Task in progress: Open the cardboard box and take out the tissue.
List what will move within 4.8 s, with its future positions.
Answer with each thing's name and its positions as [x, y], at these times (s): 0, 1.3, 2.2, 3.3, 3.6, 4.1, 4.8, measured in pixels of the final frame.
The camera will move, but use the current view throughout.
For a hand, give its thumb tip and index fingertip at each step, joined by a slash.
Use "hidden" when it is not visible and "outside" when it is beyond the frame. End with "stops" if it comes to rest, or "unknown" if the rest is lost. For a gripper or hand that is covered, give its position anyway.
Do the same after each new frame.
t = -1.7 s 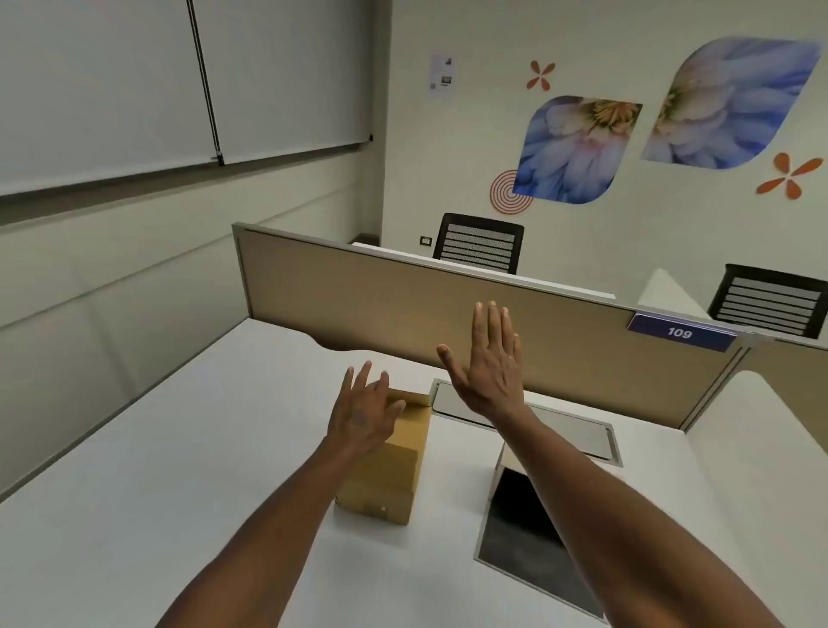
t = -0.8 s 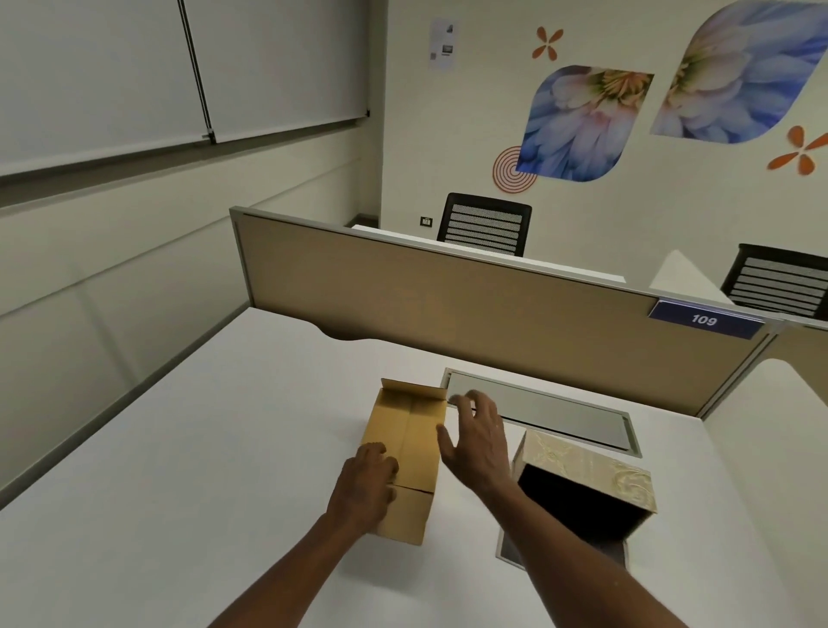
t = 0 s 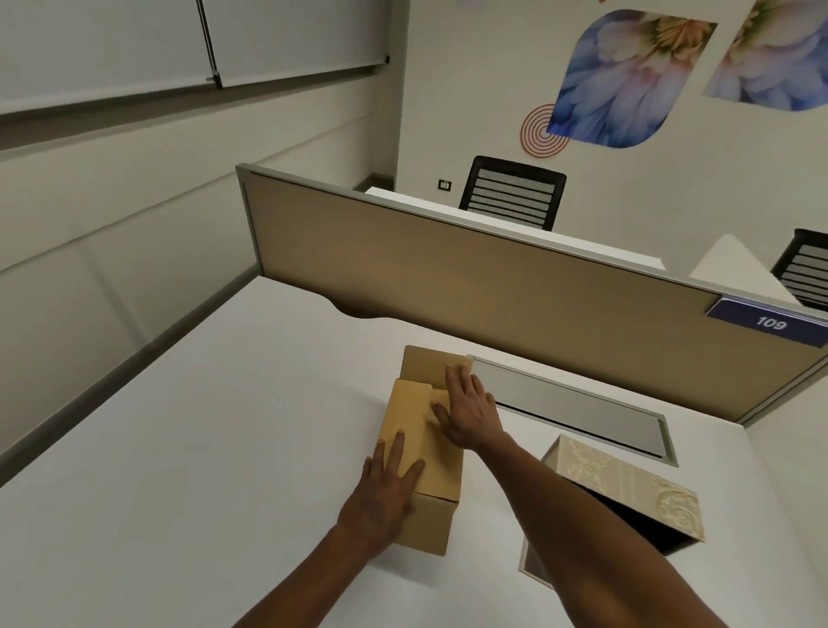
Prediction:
left hand: [415, 499]/[421, 455] [373, 449]/[366, 425] [375, 451]/[370, 432] [378, 456]/[370, 435] stops
right hand: [433, 401]/[452, 367] [472, 404]/[471, 381] [470, 430]/[468, 441] [393, 430]/[417, 438] [392, 428]/[413, 438] [391, 431]/[418, 434] [393, 436]/[407, 429]

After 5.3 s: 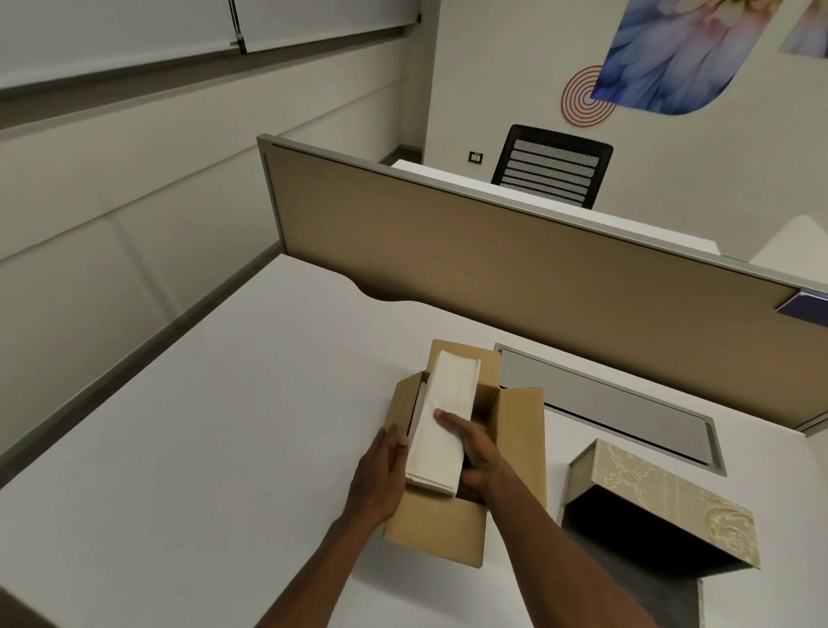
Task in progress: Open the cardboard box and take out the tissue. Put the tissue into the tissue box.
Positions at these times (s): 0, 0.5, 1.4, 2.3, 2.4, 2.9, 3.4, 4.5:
stack of white tissues: [442, 422] [460, 423] [467, 463] [473, 465] [474, 465] [478, 476] [521, 497] outside
left hand: [403, 439]/[394, 423] [434, 377]/[453, 399] [476, 423]/[461, 420] [486, 441]/[476, 429] [484, 441]/[476, 427] [485, 451]/[468, 422] [515, 526]/[504, 488] [659, 554]/[595, 485]
right hand: [430, 420]/[429, 420] [472, 391]/[449, 398] [479, 423]/[462, 430] [494, 421]/[468, 417] [500, 418]/[471, 415] [500, 411]/[493, 415] [556, 436]/[553, 448] outside/[761, 600]

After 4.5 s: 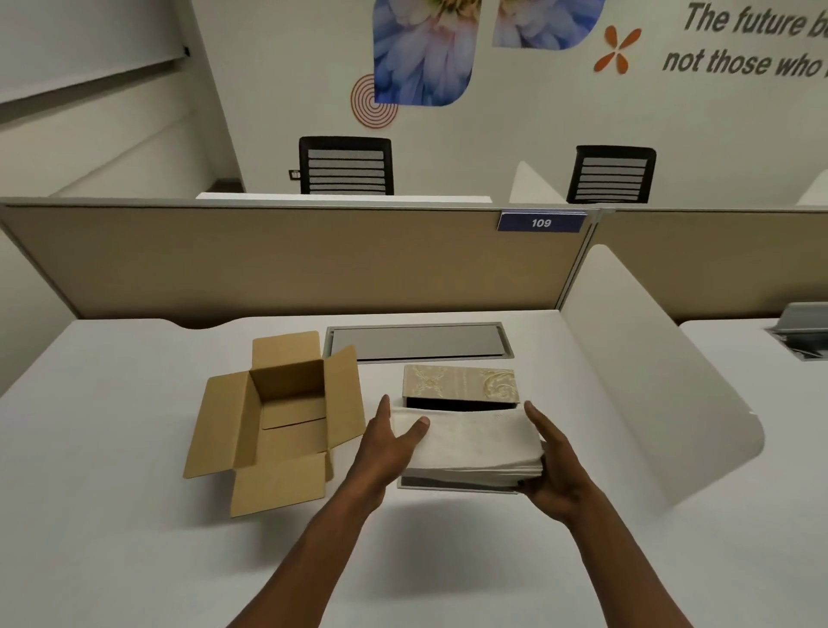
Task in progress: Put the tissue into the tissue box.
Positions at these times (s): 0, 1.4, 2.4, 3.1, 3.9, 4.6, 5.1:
left hand: [424, 416]/[387, 393] [425, 435]/[421, 438] [425, 426]/[409, 428] [430, 435]/[406, 432] [421, 422]/[393, 425] [419, 421]/[392, 410] [447, 456]/[436, 418]
right hand: [526, 407]/[498, 415] [519, 424]/[505, 445] [500, 435]/[503, 440] [491, 442]/[504, 446] [501, 425]/[516, 435] [504, 427]/[527, 420] [482, 455]/[496, 422]

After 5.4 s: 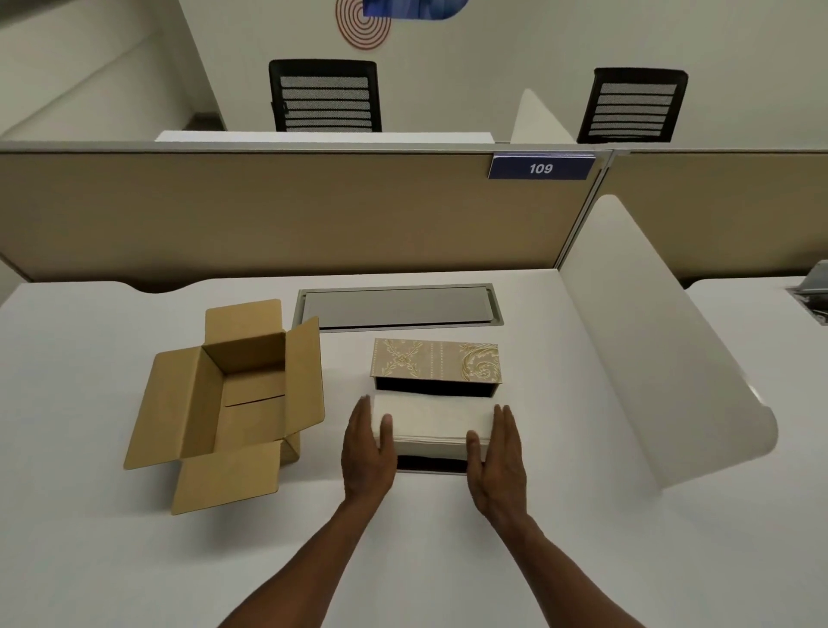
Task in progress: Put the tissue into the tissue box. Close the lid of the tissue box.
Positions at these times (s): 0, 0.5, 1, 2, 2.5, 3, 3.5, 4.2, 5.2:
stack of white tissues: [432, 425] [434, 423] [433, 425] [431, 439] [436, 444] [436, 446] [432, 451] hidden hidden
beige patterned tissue box: [436, 373] [436, 373] [434, 372] [435, 394] [435, 401] [435, 404] [433, 410] [434, 423] [431, 427]
left hand: [387, 416]/[369, 396] [386, 421]/[372, 405] [442, 456]/[439, 412] [442, 475]/[438, 420] [440, 480]/[433, 432] [440, 487]/[434, 431] [413, 528]/[416, 474] [395, 478]/[370, 454] [389, 456]/[372, 423]
right hand: [475, 436]/[500, 409] [488, 433]/[493, 426] [471, 371]/[488, 346] [430, 410]/[446, 363] [421, 430]/[428, 378] [414, 421]/[425, 391] [413, 432]/[423, 394] [414, 449]/[436, 427] [436, 457]/[502, 409]

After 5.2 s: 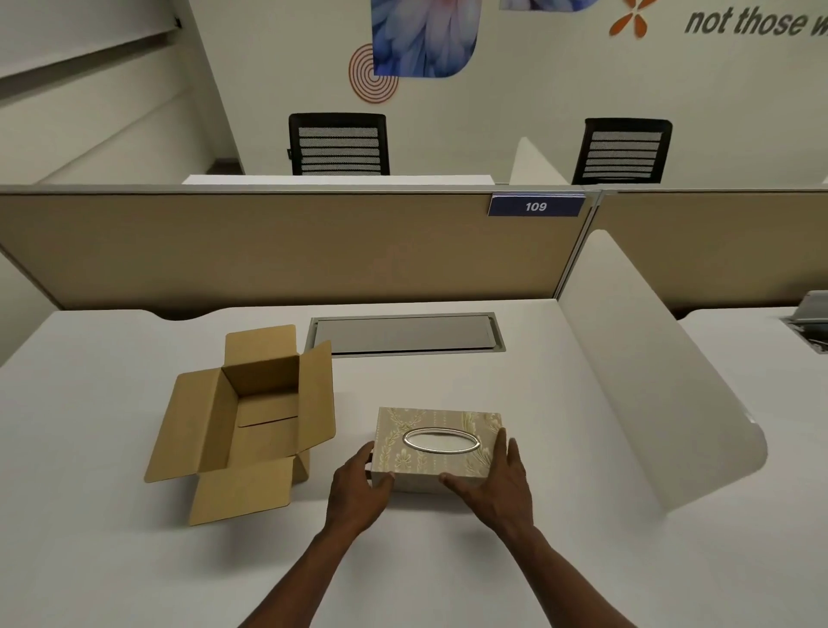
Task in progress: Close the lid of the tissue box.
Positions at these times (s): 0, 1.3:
right hand: [441, 473]/[504, 429] [467, 474]/[516, 424]

